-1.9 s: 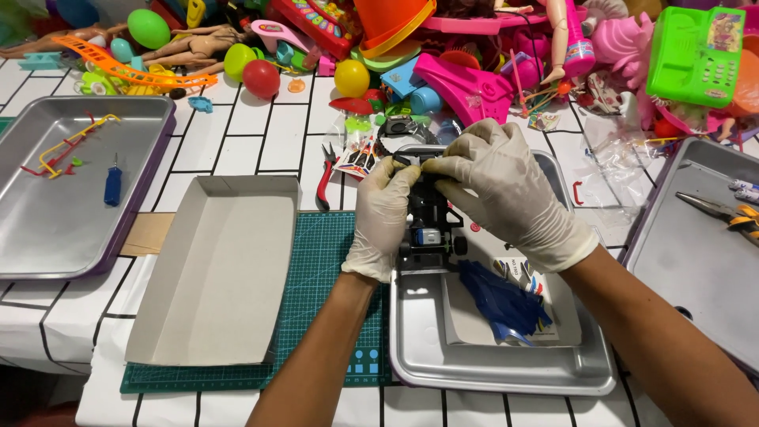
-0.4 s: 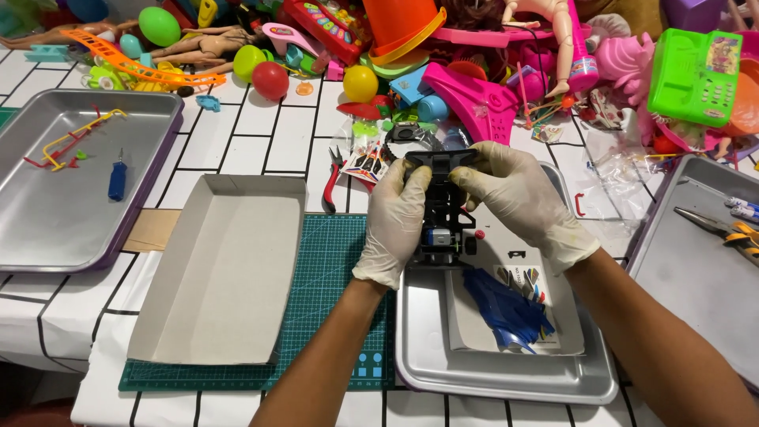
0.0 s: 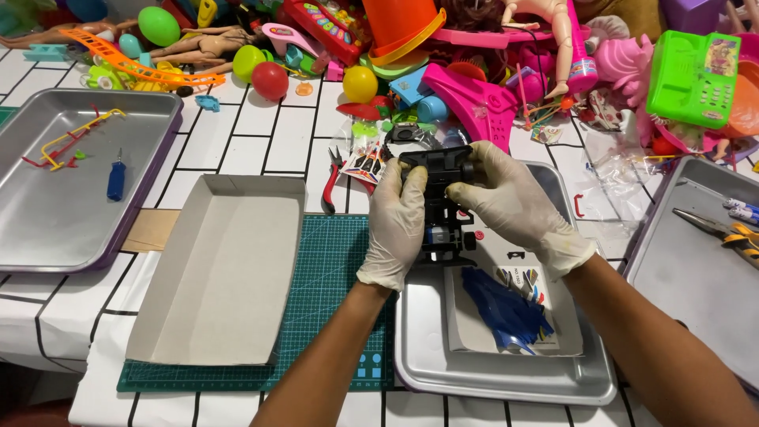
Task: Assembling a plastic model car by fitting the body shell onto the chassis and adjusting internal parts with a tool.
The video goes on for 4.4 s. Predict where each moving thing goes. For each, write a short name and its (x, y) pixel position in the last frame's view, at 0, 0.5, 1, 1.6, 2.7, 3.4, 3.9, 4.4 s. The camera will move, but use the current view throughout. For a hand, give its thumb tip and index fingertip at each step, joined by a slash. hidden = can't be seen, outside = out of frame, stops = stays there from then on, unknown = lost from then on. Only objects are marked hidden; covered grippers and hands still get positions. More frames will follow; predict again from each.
black model car chassis: (440, 208) (439, 206) (442, 205) (450, 204) (455, 203) (449, 199) stops
left hand: (420, 167)/(425, 162) (419, 166)/(424, 166) (425, 170)/(429, 167) (450, 179)/(447, 169) (446, 177)/(443, 171) (431, 186)/(430, 167) stops
right hand: (439, 194)/(447, 167) (435, 185)/(442, 166) (448, 179)/(452, 170) (454, 170)/(457, 167) (451, 190)/(455, 167) (440, 190)/(450, 164) (437, 188)/(448, 164) (445, 187)/(455, 167)

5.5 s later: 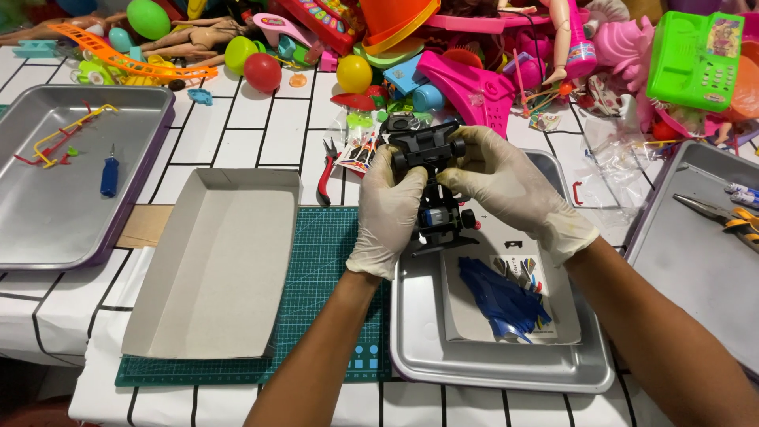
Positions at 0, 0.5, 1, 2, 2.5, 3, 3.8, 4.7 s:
black model car chassis: (434, 186) (410, 181) (411, 184) (398, 177) (393, 160) (412, 165) (410, 172) (395, 181)
blue car body shell: (503, 298) (503, 298) (503, 298) (485, 296) (519, 258) (422, 156) (412, 166) (403, 167)
left hand: (431, 172)/(428, 152) (406, 164)/(399, 156) (407, 177)/(399, 165) (394, 161)/(382, 158) (380, 155)/(360, 162) (414, 166)/(392, 127) (421, 152)/(395, 126) (387, 137)/(375, 137)
right hand: (437, 180)/(442, 141) (482, 194)/(481, 177) (504, 245)/(497, 231) (485, 304)/(488, 261) (538, 290)/(517, 229) (447, 191)/(437, 136) (425, 201)/(425, 148) (449, 187)/(428, 163)

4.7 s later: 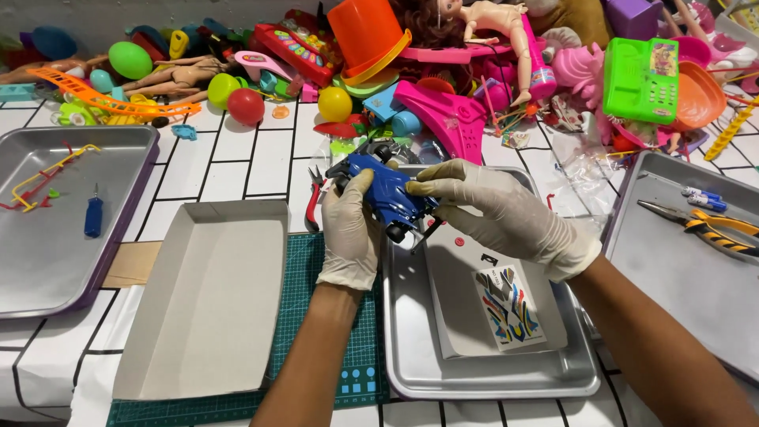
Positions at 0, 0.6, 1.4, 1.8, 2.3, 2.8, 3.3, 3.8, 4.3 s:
black model car chassis: (382, 204) (381, 204) (383, 206) (388, 203) (387, 193) (372, 184) (365, 175) stops
blue car body shell: (389, 192) (386, 191) (386, 193) (391, 192) (391, 182) (377, 172) (371, 163) stops
left hand: (371, 164)/(360, 164) (367, 165)/(359, 162) (372, 163)/(366, 157) (381, 164)/(372, 159) (398, 167)/(388, 155) (384, 168)/(373, 163) (375, 162)/(367, 157) (375, 155)/(362, 150) (386, 151)/(356, 139)
right hand: (433, 207)/(412, 187) (432, 208)/(412, 185) (414, 229)/(395, 187) (410, 223)/(398, 196) (413, 219)/(402, 177) (478, 266)/(476, 256) (459, 209)/(446, 203) (411, 190)/(402, 181) (421, 193)/(411, 179)

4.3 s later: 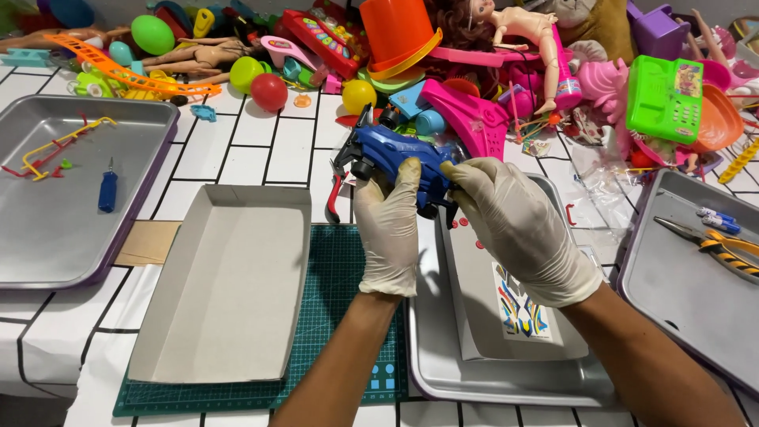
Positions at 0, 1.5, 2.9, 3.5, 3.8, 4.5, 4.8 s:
left hand: (428, 146)/(392, 132) (408, 142)/(391, 144) (402, 146)/(384, 139) (412, 141)/(391, 132) (407, 137)/(387, 133) stops
right hand: (456, 191)/(450, 176) (455, 182)/(453, 161) (459, 170)/(462, 164) (464, 170)/(465, 171) (466, 171)/(467, 166) stops

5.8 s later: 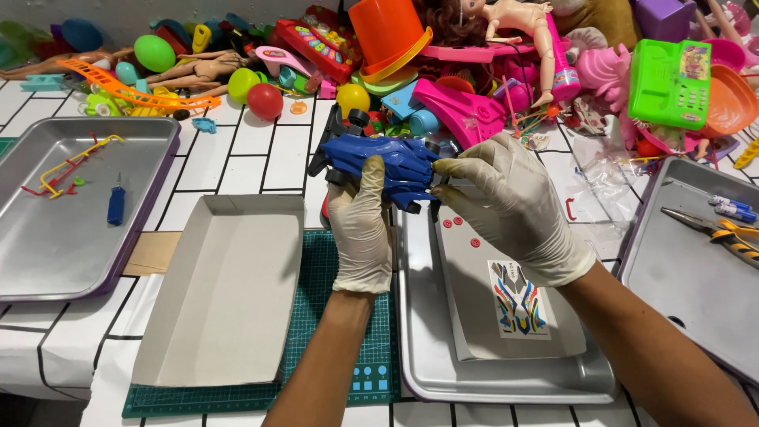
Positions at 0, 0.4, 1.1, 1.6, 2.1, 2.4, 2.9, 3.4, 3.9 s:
black model car chassis: (377, 170) (390, 182) (409, 181) (408, 180) (409, 179) (410, 178) (443, 214) (443, 219) (442, 210)
blue car body shell: (381, 165) (396, 176) (425, 182) (429, 180) (428, 180) (426, 178) (451, 218) (448, 223) (449, 213)
left hand: (376, 146)/(366, 143) (374, 159)/(376, 154) (435, 170)/(406, 150) (443, 174)/(420, 152) (435, 174)/(424, 158) (438, 178)/(408, 155) (454, 194)/(441, 185) (465, 201)/(449, 189) (478, 208)/(462, 192)
right hand: (438, 183)/(440, 168) (444, 176)/(442, 152) (419, 227)/(425, 145) (429, 211)/(429, 146) (425, 215)/(426, 143) (423, 216)/(429, 145) (432, 183)/(443, 131) (431, 191)/(436, 166) (440, 174)/(442, 155)

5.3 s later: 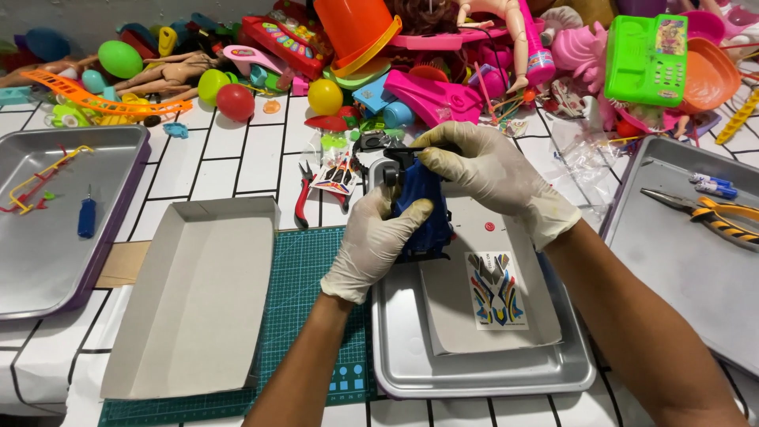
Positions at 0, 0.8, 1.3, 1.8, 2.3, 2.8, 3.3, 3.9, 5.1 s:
black model car chassis: (413, 206) (388, 190) (384, 188) (383, 187) (390, 192) (396, 194) (401, 194) stops
blue car body shell: (422, 208) (395, 188) (388, 185) (387, 184) (393, 191) (398, 193) (405, 194) stops
small red roller ring: hidden (448, 238) hidden hidden hidden hidden (427, 134) hidden hidden
left hand: (448, 206)/(432, 187) (417, 177)/(404, 164) (404, 171)/(395, 157) (411, 173)/(395, 162) (426, 179)/(401, 158) (378, 153)/(399, 177) (383, 170)/(396, 175) (392, 172)/(409, 178) (387, 170)/(399, 161)
right hand: (409, 160)/(407, 150) (469, 217)/(457, 201) (458, 226)/(462, 222) (454, 239)/(453, 230) (453, 242)/(452, 229) (455, 221)/(451, 213) (424, 143)/(421, 121) (426, 134)/(418, 124) (412, 177)/(426, 85)

